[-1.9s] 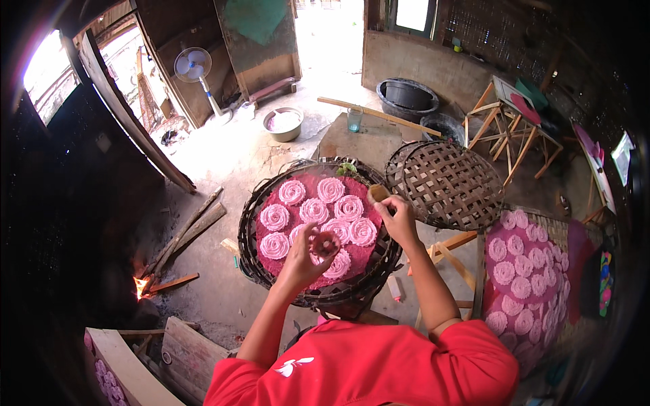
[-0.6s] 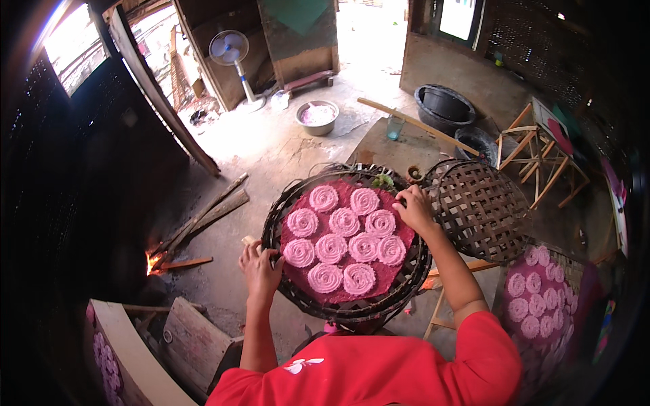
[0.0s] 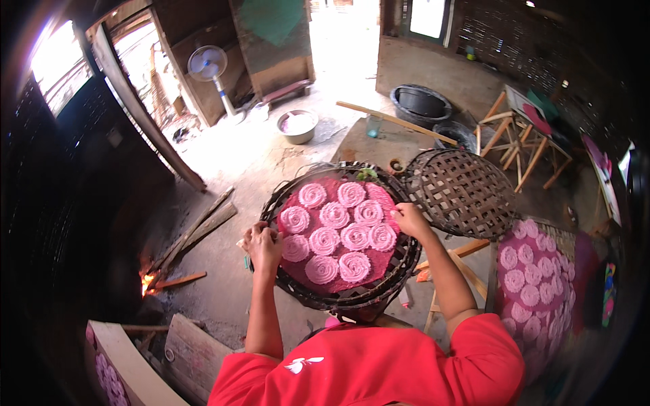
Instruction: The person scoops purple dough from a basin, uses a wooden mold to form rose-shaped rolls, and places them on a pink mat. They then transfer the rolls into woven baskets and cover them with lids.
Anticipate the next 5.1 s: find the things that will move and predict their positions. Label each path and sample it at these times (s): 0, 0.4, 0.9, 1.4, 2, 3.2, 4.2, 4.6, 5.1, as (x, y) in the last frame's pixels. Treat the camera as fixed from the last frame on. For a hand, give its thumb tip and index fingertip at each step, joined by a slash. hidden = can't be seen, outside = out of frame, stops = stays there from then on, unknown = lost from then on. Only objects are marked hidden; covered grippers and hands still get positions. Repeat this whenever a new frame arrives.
red mesh mat with pink rose rolls: (337, 231) (362, 215) (551, 243) (544, 258) stops
round woven bamboo lid: (339, 236) (339, 236) (339, 236) (339, 236) (339, 233) (457, 188) (461, 194) stops
small green cup: (367, 175) (367, 175) (367, 175) (367, 175) (367, 175) (367, 175) (367, 278) (398, 163) (398, 160)
small orange cup: hidden hidden hidden hidden hidden (369, 274) (368, 286) (396, 170) (397, 168)
left hand: (277, 233)/(272, 235) (314, 191)/(312, 195) (550, 182)/(545, 184) (420, 181)/(422, 168) (251, 276)/(248, 271) (288, 238)/(273, 216) (289, 259)/(280, 248) (278, 252)/(272, 241) (276, 252)/(270, 245)
right hand: (390, 212)/(395, 213) (434, 201)/(434, 199) (593, 272)/(588, 277) (488, 247)/(485, 246) (351, 234)/(368, 206) (468, 193)/(476, 188) (372, 293)/(354, 275) (392, 171)/(393, 155) (382, 188)/(384, 184)

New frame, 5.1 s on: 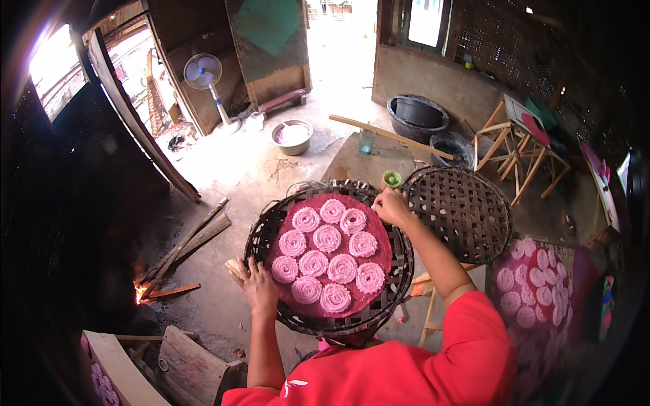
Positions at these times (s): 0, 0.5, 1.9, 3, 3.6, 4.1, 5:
red mesh mat with pink rose rolls: (328, 254) (327, 255) (544, 268) (544, 286) stops
left hand: (265, 274)/(259, 265) (262, 270)/(257, 264) (521, 212)/(529, 198) (257, 279)/(255, 267) (276, 292)/(253, 272) (267, 294)/(253, 274) (263, 300)/(255, 280)
right hand: (375, 207)/(377, 203) (370, 209)/(372, 207) (577, 273)/(577, 269) (366, 262)/(367, 249) (363, 264)/(365, 248) stops

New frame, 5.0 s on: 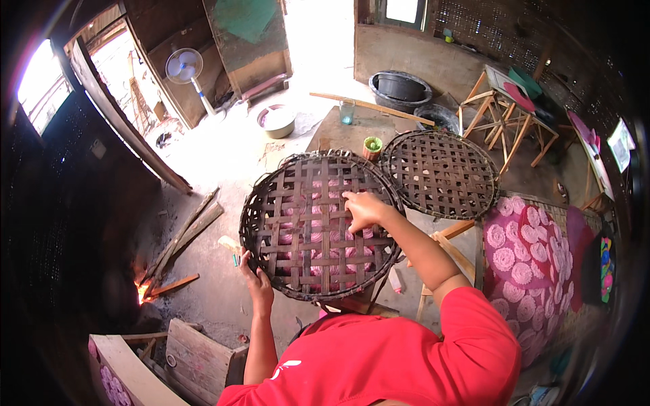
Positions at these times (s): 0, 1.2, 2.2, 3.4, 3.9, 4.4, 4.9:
round woven bamboo lid: (323, 224) (318, 226) (320, 224) (446, 176) (452, 173) stops
left hand: (258, 272)/(248, 252) (309, 307)/(314, 300) (304, 309)/(313, 301) (280, 226)/(268, 217) (279, 214)/(270, 214) (281, 208)/(277, 209) (280, 206)/(276, 206)
right hand: (354, 232)/(352, 211) (354, 228)/(358, 212) (352, 226)/(354, 208) (459, 189)/(472, 183) (378, 221)/(380, 218) (379, 220)/(385, 220) (376, 213)/(378, 213)

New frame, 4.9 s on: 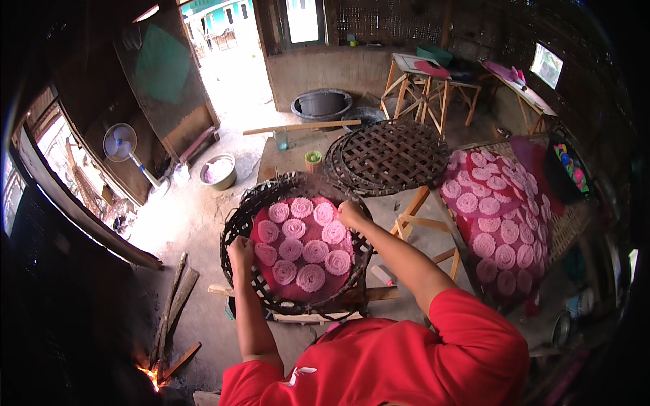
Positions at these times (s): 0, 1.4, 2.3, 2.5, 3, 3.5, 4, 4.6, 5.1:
red mesh mat with pink rose rolls: (302, 247) (500, 187) (500, 187) (500, 187) (500, 187) hidden hidden hidden hidden
deep woven basket with strap: (297, 246) (297, 246) (294, 241) (293, 240) (283, 247) (189, 373) hidden hidden hidden
round woven bamboo lid: (383, 160) (383, 160) (389, 155) (399, 143) (414, 113) (289, 106) (84, 234) hidden hidden
round woven bamboo lid: (391, 154) (391, 154) (393, 149) (405, 136) (429, 99) (311, 71) (74, 209) hidden hidden
round woven bamboo lid: hidden hidden (387, 159) (394, 149) (400, 121) hidden hidden hidden hidden
left hand: (250, 240)/(247, 242) (494, 205)/(492, 197) (283, 295)/(264, 307) (275, 292)/(258, 298) (234, 299)/(222, 290) outside unknown
right hand: (337, 216)/(339, 215) (553, 227)/(554, 225) (406, 167)/(405, 169) (418, 157)/(418, 160) (460, 145)/(454, 138) (283, 337)/(275, 326) (228, 388)/(221, 380) (100, 363)/(89, 351) unknown

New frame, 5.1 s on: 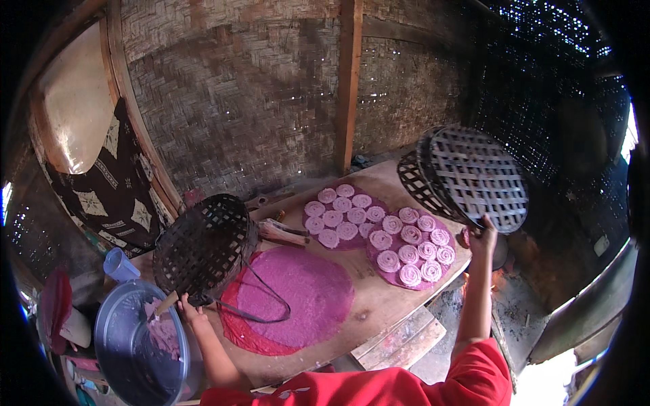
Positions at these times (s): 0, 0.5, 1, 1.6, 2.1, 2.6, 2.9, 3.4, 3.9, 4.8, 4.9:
purple mesh mat with pink rose rolls: (411, 249) (411, 249) (411, 249) (411, 254) (399, 235) (207, 232) (197, 252) (206, 253) stops
round woven bamboo lid: (459, 181) (410, 179) (404, 179) stops
round woven bamboo lid: (475, 178) (415, 175) (405, 178) (405, 178) (405, 178) (405, 178) (405, 178) (405, 178) (407, 181) (351, 151) (319, 162)
round woven bamboo lid: (439, 185) (406, 181) (399, 180) stops
left hand: (183, 293)/(179, 296) (196, 297)/(178, 295) (347, 266)/(345, 256) (368, 254)/(366, 257) (347, 222)/(344, 226) (153, 226)/(153, 228) (155, 245)/(154, 245) (164, 250)/(160, 242) (175, 259)/(173, 250) (267, 340)/(266, 333) (268, 333)/(262, 319)
right hand: (485, 215)/(482, 216) (420, 189)/(416, 189) (433, 198)/(426, 204) (451, 245)/(452, 248) (444, 204)/(445, 208) (252, 196)/(254, 196) (229, 222)/(230, 222) (234, 232)/(237, 229) (435, 201)/(432, 207) (384, 170)/(378, 165) (362, 181)/(354, 178)

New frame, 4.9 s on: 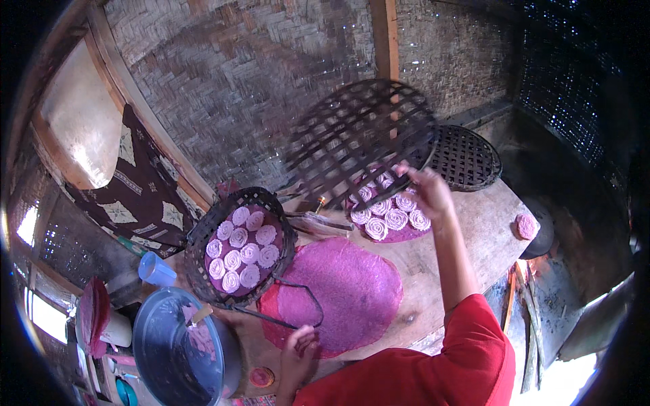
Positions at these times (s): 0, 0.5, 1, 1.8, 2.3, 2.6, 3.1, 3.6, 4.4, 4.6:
round woven bamboo lid: (459, 157) (459, 157) (449, 158) (454, 149) (290, 179) (234, 238) (242, 247) (243, 247) (212, 245) (195, 197)
round woven bamboo lid: (363, 144) (263, 239) (171, 277) (149, 323) (146, 333) (145, 353) (136, 364) (142, 361) stops
left hand: (309, 340)/(303, 325) (222, 325)/(214, 305) (165, 362)/(154, 348) (161, 390)/(156, 382) (162, 394)/(156, 385) outside outside outside outside outside
right hand: (414, 169)/(405, 165) (424, 167)/(424, 165) (461, 173)/(459, 159) (462, 163)/(458, 144) (326, 193)/(314, 170) (250, 247)/(242, 235) (259, 261)/(249, 247) (261, 262)/(250, 248) (237, 243)/(229, 229) (219, 198)/(210, 196)

